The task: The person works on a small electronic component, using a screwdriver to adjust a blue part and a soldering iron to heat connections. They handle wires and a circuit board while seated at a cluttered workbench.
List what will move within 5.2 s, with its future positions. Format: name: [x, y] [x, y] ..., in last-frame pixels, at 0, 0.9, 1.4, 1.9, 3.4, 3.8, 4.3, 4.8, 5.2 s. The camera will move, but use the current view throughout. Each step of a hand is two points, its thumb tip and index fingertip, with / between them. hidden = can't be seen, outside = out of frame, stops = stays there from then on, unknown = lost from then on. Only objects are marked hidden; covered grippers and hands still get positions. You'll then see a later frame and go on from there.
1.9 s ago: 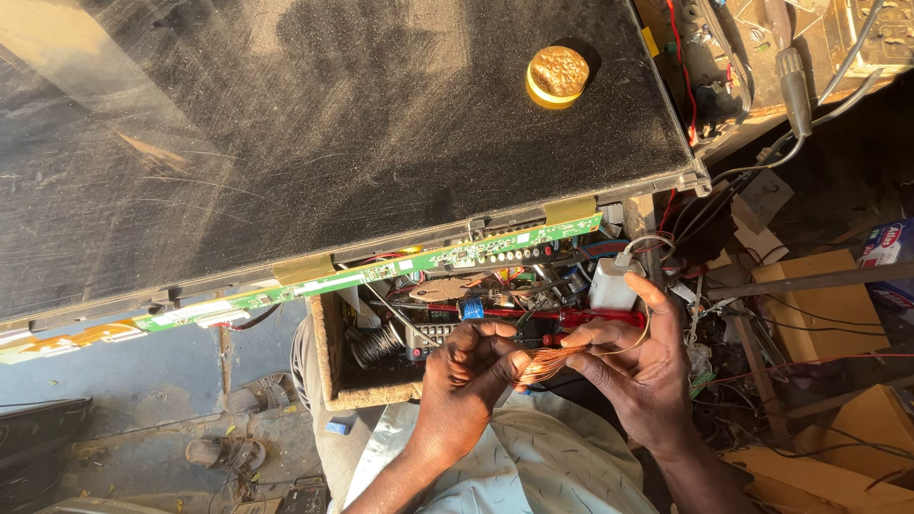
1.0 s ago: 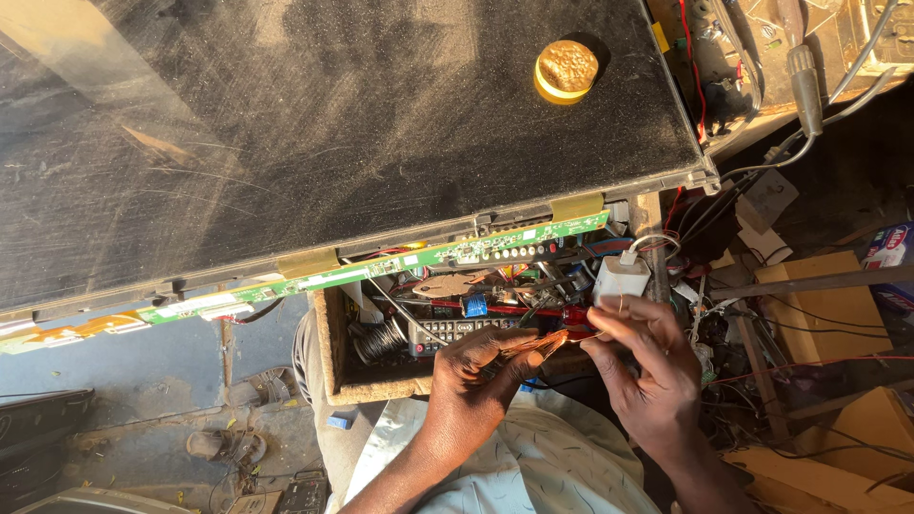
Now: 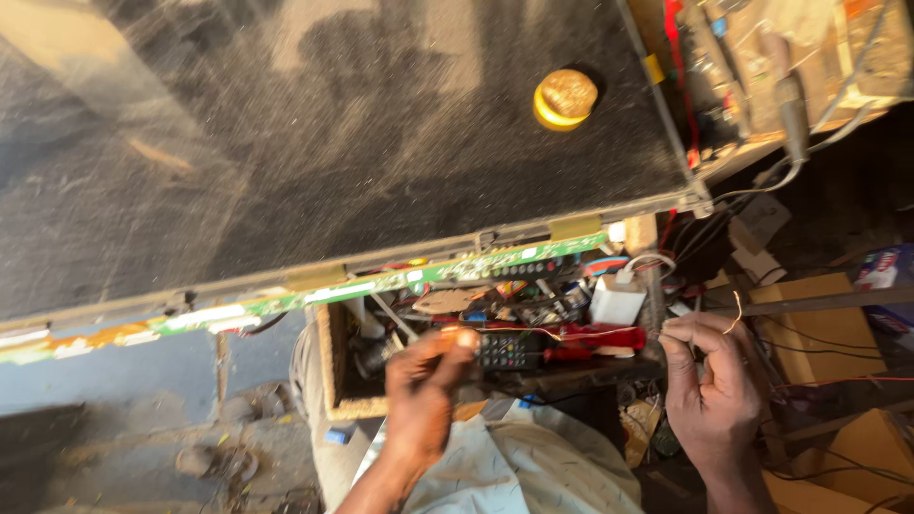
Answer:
coil of copper wire: [460, 340] [461, 361] [478, 356] [495, 336] hidden hidden hidden hidden hidden
left hand: [470, 341]/[477, 343] [481, 370]/[482, 348] [500, 360]/[488, 328] [499, 351]/[493, 329] [497, 347]/[503, 308] [491, 338]/[488, 298] [485, 341]/[489, 300] [486, 336]/[489, 294] [489, 334]/[492, 291]
right hand: [667, 336]/[675, 329] [782, 219]/[789, 193] [728, 150]/[721, 129] [757, 137]/[742, 135] [647, 107]/[644, 94] [640, 107]/[636, 94] stops

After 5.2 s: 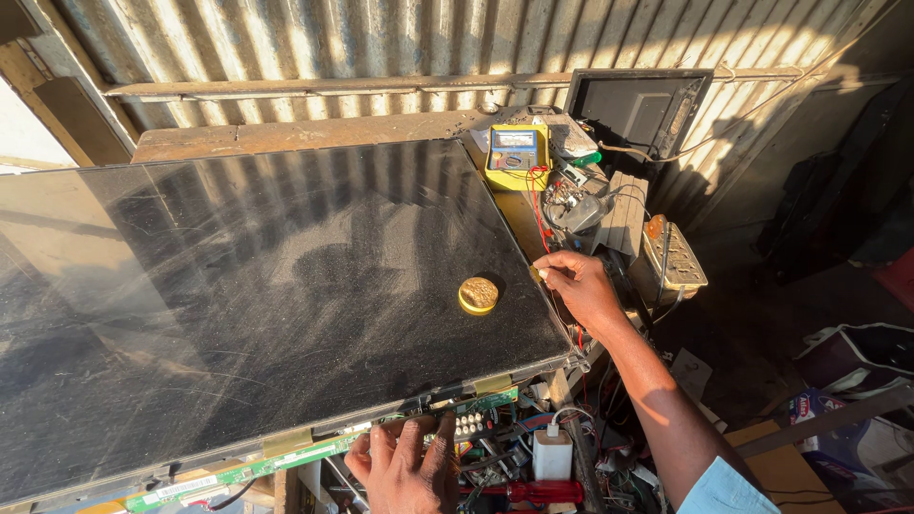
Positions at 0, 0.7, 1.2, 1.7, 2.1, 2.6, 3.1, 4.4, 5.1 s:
left hand: [451, 453]/[450, 412] [450, 449]/[451, 411] [459, 464]/[454, 417] [450, 456]/[447, 421] [446, 452]/[447, 427] [458, 465]/[451, 418] [450, 467]/[446, 428] [453, 466]/[435, 400] [452, 461]/[434, 404]
right hand: [544, 273]/[538, 265] [545, 272]/[539, 261] [547, 272]/[538, 258] [559, 280]/[540, 272] [556, 279]/[540, 272] [564, 274]/[558, 253] [581, 283]/[601, 254] [590, 267]/[585, 256] [590, 269]/[587, 259]

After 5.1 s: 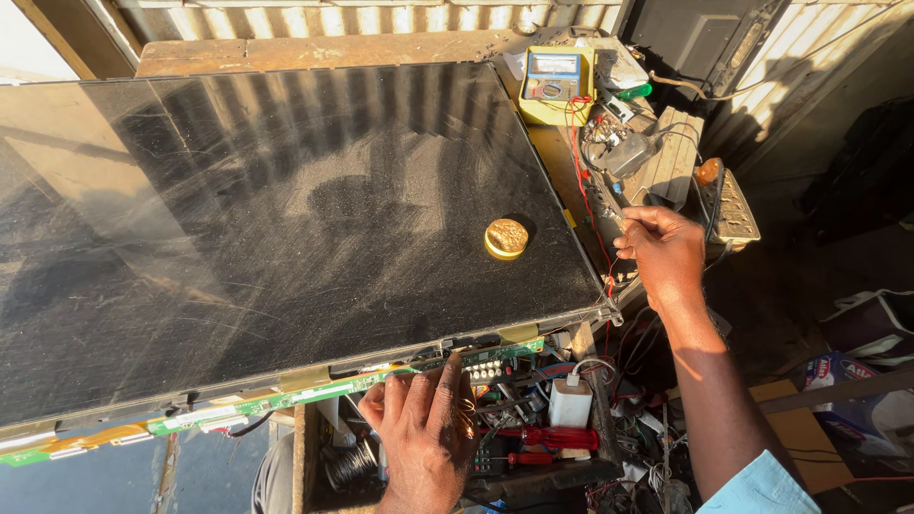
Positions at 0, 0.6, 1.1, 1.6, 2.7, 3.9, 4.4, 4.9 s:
coil of copper wire: [468, 414] [465, 421] [470, 448] [443, 453] [457, 470] [466, 479] [448, 465] [449, 469]
left hand: [468, 413]/[453, 356] [466, 403]/[455, 357] [481, 439]/[464, 380] [438, 459]/[459, 416] [449, 468]/[472, 430] [481, 470]/[486, 443] [481, 455]/[478, 456] [486, 461]/[486, 466]
right hand: [628, 223]/[624, 212] [632, 223]/[628, 213] [654, 225]/[653, 211] [716, 344]/[716, 330] [576, 436]/[581, 445] [501, 451]/[507, 438] [617, 433]/[618, 421] [630, 445]/[632, 430]

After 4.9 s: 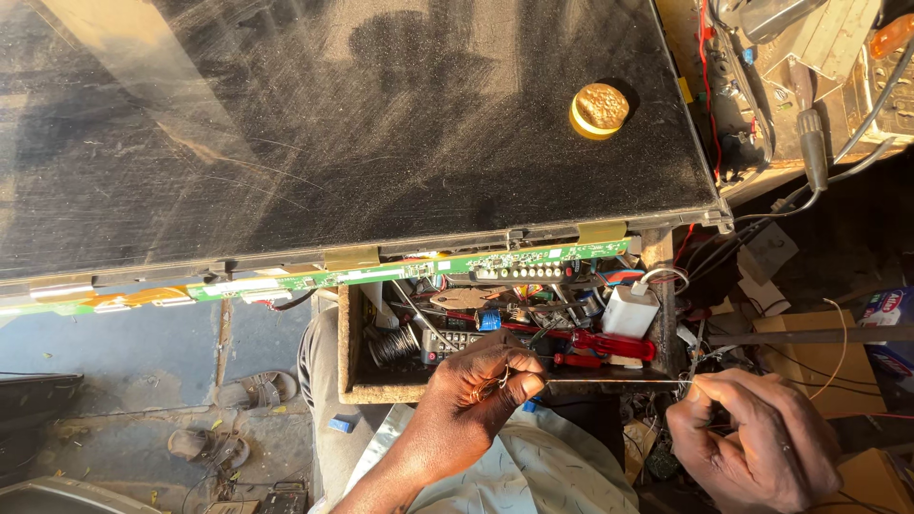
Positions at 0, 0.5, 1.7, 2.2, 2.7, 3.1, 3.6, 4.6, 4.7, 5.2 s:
coil of copper wire: [493, 383] [488, 377] [493, 370] [494, 373] [508, 367] [514, 362] [517, 352] [531, 354] stops
left hand: [539, 382]/[536, 386] [537, 377]/[547, 379] [494, 358]/[508, 328] [495, 361]/[512, 338] [512, 355]/[530, 322] [529, 346]/[535, 320] [538, 334]/[544, 316] [544, 334]/[552, 321] stops
right hand: [703, 385]/[711, 371] [704, 376]/[713, 364] [882, 110]/[870, 107] [866, 60]/[859, 56] [832, 70]/[840, 50] [760, 67]/[758, 50] [701, 85]/[698, 70] stops

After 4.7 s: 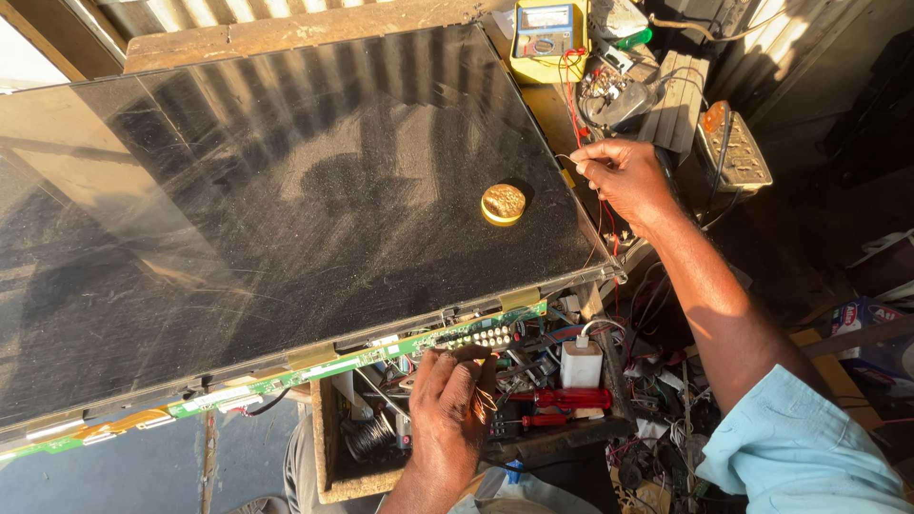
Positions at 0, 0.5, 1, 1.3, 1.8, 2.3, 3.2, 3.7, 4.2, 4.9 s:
coil of copper wire: [483, 404] [482, 403] [483, 396] [448, 419] [429, 435] [442, 425] [467, 367] [452, 360] [448, 353] [479, 347]
blue-handled wire cutters: hidden hidden hidden hidden hidden hidden hidden hidden [586, 329] [499, 490]
left hand: [483, 392]/[485, 371] [485, 390]/[487, 370] [485, 391]/[480, 361] [471, 399]/[456, 368] [448, 412]/[451, 394] [477, 412]/[473, 393] [490, 411]/[496, 406] [479, 416]/[479, 395] [476, 414]/[477, 388] [505, 409]/[508, 383]
right hand: [580, 168]/[575, 159] [583, 166]/[577, 157] [586, 171]/[579, 161] [622, 158]/[620, 133] [648, 332]/[658, 307] [503, 413]/[488, 396] [501, 435]/[504, 424] [551, 342]/[548, 317] [591, 340]/[596, 333] [525, 513]/[515, 464]

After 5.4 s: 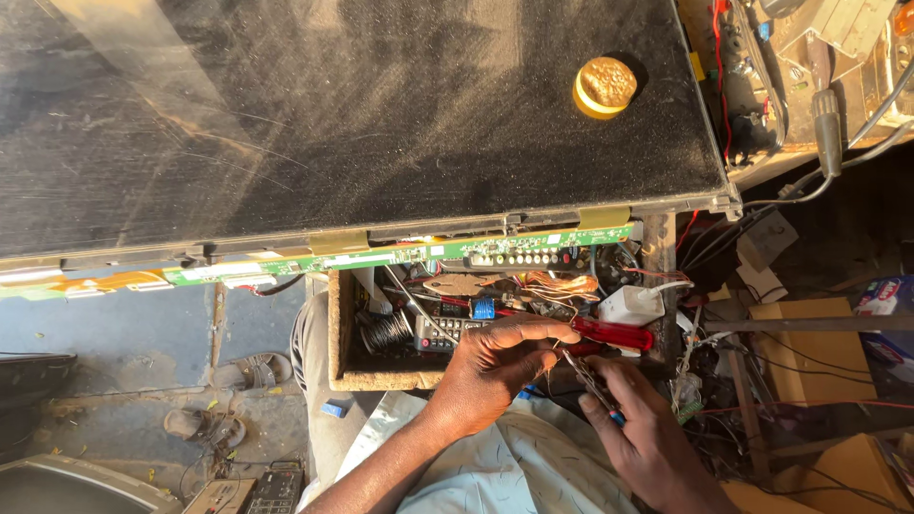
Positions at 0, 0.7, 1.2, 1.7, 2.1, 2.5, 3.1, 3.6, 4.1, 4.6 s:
coil of copper wire: [560, 287] [573, 291] [555, 299] [547, 291] [540, 285] stops
short strand of copper wire: hidden hidden hidden [551, 347] [541, 370] [501, 354] [534, 358] [543, 361] [524, 331] [523, 334]
blue-handled wire cutters: [593, 385] [589, 385] [583, 381] [646, 360] [612, 317] hidden hidden hidden hidden hidden
left hand: [554, 362]/[571, 336] [557, 367]/[580, 345] [551, 364]/[571, 339] [557, 326]/[571, 299] [534, 342]/[540, 328] [487, 328]/[492, 323] [529, 368]/[533, 355] [538, 376]/[541, 373] [509, 354]/[515, 359] [505, 355]/[508, 356]
right hand: [588, 395]/[591, 359] [578, 391]/[568, 371] [577, 394]/[571, 384] [622, 360]/[637, 335] [606, 323]/[632, 280] [559, 255]/[591, 220] [545, 369]/[548, 354] [554, 373]/[561, 355] [598, 277]/[606, 251] [606, 264]/[617, 243]

